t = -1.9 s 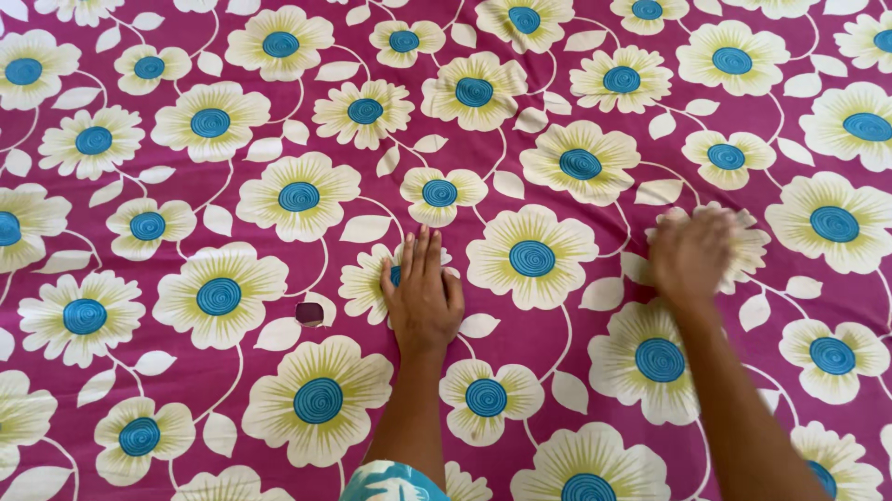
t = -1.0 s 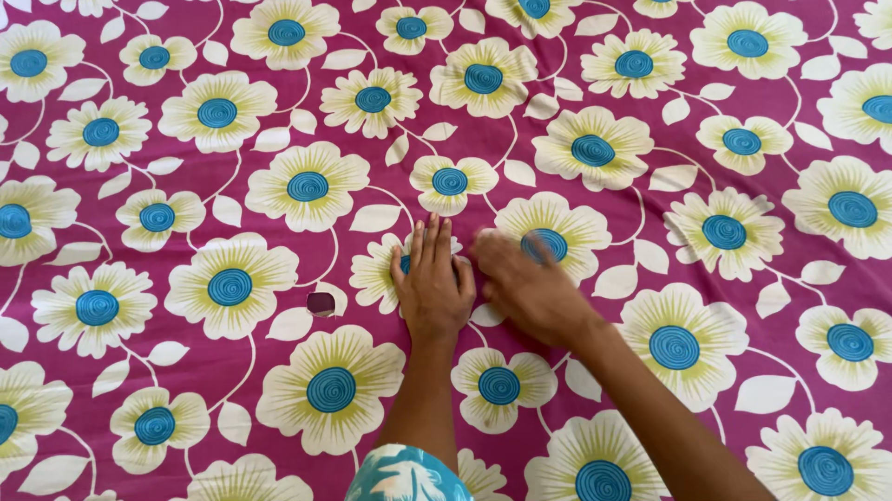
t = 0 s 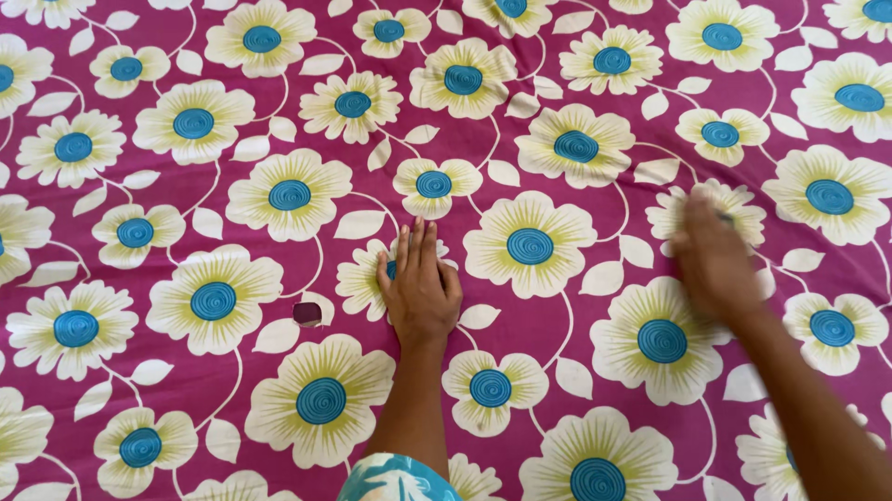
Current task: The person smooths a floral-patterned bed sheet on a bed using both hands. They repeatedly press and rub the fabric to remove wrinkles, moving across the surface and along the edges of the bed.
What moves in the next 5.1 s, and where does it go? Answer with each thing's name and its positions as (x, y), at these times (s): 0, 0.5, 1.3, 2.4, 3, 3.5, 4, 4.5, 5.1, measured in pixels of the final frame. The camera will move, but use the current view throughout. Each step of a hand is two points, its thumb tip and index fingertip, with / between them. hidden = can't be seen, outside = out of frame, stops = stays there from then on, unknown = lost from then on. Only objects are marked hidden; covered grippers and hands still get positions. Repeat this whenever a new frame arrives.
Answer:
magenta floral bed sheet: (440, 245) (446, 244) (443, 247) (440, 245) (562, 239) (648, 226) (670, 208) (656, 215) (660, 216)
left hand: (441, 263)/(428, 226) (439, 262)/(427, 225) (438, 265)/(425, 227) (439, 266)/(426, 228) (484, 247)/(441, 212) (719, 235)/(700, 191) (717, 232)/(701, 188) (717, 230)/(700, 186) (710, 227)/(694, 186)
right hand: (679, 241)/(692, 202) (514, 298)/(500, 254) (470, 291)/(468, 238) (698, 239)/(719, 199) (702, 239)/(713, 192) (749, 246)/(739, 198) (846, 223)/(855, 196) outside (835, 233)/(842, 184)

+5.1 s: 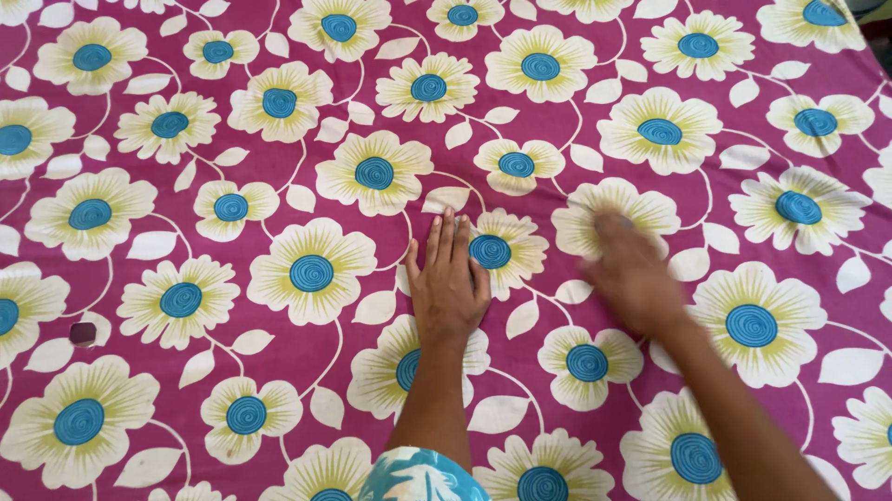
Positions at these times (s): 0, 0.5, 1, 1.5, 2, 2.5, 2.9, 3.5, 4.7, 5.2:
magenta floral bed sheet: (435, 248) (443, 247) (444, 244) (442, 244) (444, 252) (441, 246) (472, 241) (557, 246) (580, 236) (581, 234)
left hand: (472, 259)/(460, 219) (482, 261)/(470, 220) (480, 262)/(469, 221) (477, 263)/(465, 222) (475, 263)/(464, 222) (476, 265)/(464, 222) (477, 269)/(466, 224) (598, 248)/(555, 210) (695, 256)/(677, 207) (692, 256)/(673, 207)
right hand: (596, 264)/(607, 216) (525, 301)/(515, 252) (617, 245)/(629, 210) (691, 229)/(732, 196) (544, 292)/(541, 245) (586, 286)/(596, 235) (667, 273)/(673, 222) (742, 257)/(750, 207) (761, 256)/(760, 207) (799, 242)/(810, 200)

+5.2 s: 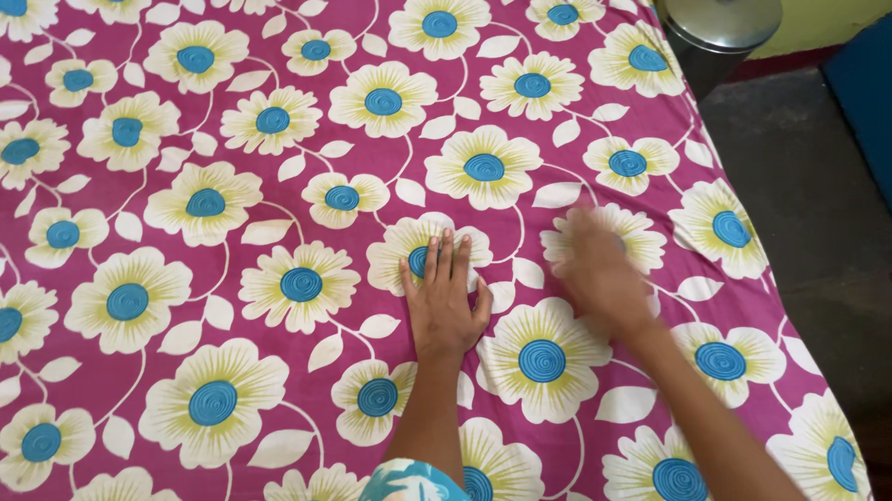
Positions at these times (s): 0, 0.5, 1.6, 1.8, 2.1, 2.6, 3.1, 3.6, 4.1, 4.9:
magenta floral bed sheet: (371, 262) (372, 262) (371, 263) (371, 263) (373, 265) (370, 261) (370, 261) (371, 261) (362, 259) (61, 223)
left hand: (479, 282)/(463, 235) (482, 284)/(466, 238) (478, 290)/(463, 243) (476, 289)/(461, 243) (480, 287)/(464, 241) (478, 287)/(463, 240) (478, 287)/(463, 240) (477, 289)/(462, 241) (468, 286)/(454, 239) (474, 295)/(425, 250)
right hand: (566, 269)/(573, 231) (709, 217)/(771, 205) (609, 292)/(612, 239) (733, 232)/(773, 232) (559, 281)/(567, 227) (724, 231)/(779, 206) (620, 280)/(638, 227) (524, 285)/(515, 246) (734, 251)/(761, 244) (482, 292)/(492, 272)

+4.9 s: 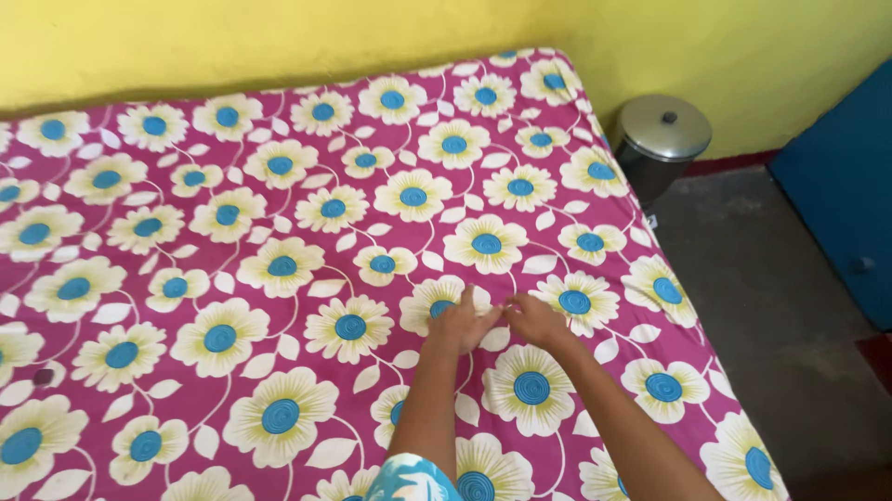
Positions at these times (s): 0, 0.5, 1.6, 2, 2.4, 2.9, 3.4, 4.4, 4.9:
left hand: (502, 307)/(467, 285) (392, 169)/(403, 195) unknown
right hand: (506, 311)/(511, 303) (438, 196)/(430, 187) unknown

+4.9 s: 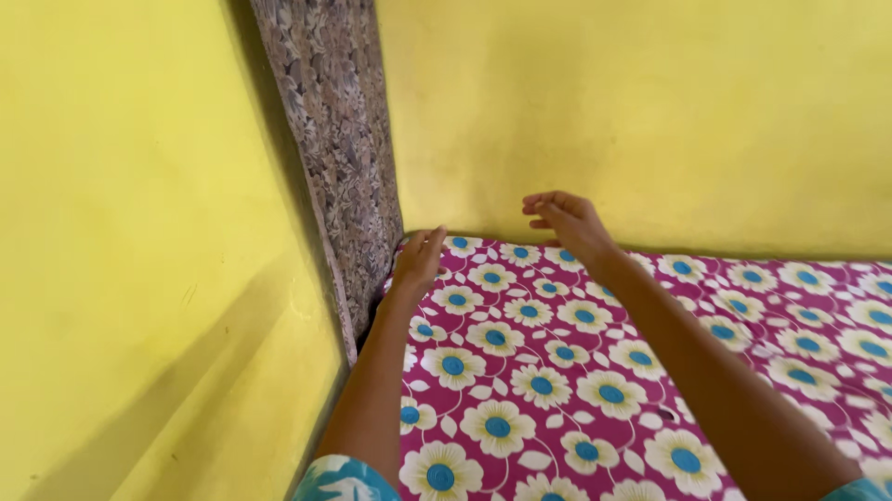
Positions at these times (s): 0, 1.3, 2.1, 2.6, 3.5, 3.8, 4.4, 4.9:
magenta floral bed sheet: (655, 362) (461, 326) (457, 328) (451, 330) (457, 345) (451, 337) (446, 337) (453, 343)
left hand: (442, 227)/(442, 240) (374, 369)/(377, 348) (374, 380)/(376, 358) (367, 380)/(368, 360) (368, 370)/(367, 348) (363, 371)/(364, 349) stops
right hand: (541, 206)/(528, 207) (407, 354)/(405, 337) (407, 359)/(404, 341) (401, 363)/(398, 346) (396, 355)/(403, 344) (374, 364)/(375, 346) (376, 373)/(374, 353) (476, 348)/(495, 340)

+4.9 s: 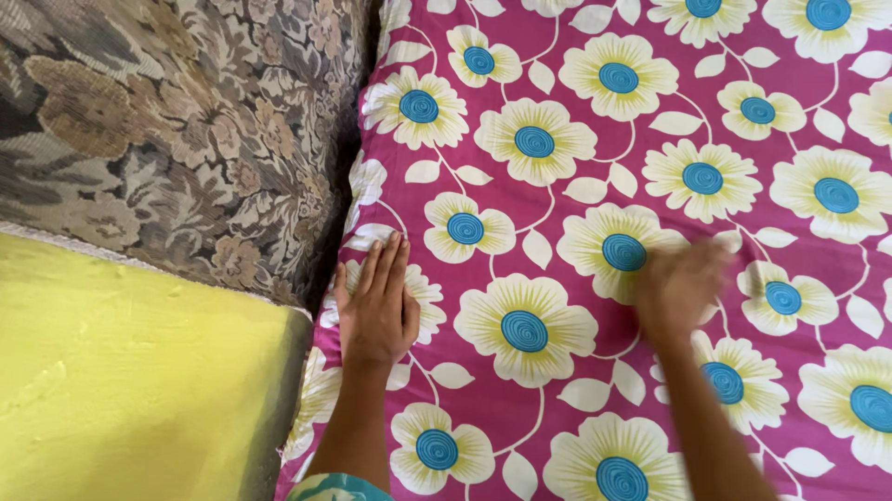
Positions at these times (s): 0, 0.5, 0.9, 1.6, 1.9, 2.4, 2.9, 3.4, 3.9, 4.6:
magenta floral bed sheet: (620, 253) (625, 256) (625, 258) (614, 250) (634, 258) (650, 265) (661, 272) (643, 275) (647, 274) (652, 284)
left hand: (403, 293)/(402, 244) (406, 292)/(406, 243) (406, 294)/(403, 245) (386, 286)/(385, 239) (378, 278)/(371, 228) (677, 281)/(637, 239) (492, 240)/(456, 204) (731, 289)/(716, 251) (619, 268)/(566, 228) (651, 307)/(665, 266)
right hand: (656, 251)/(703, 236) (552, 289)/(568, 243) (512, 283)/(534, 244) (702, 305)/(720, 262) (698, 316)/(717, 272) (697, 319)/(721, 276) (698, 321)/(720, 278) (678, 326)/(707, 280) (694, 319)/(714, 275) (701, 326)/(724, 283)

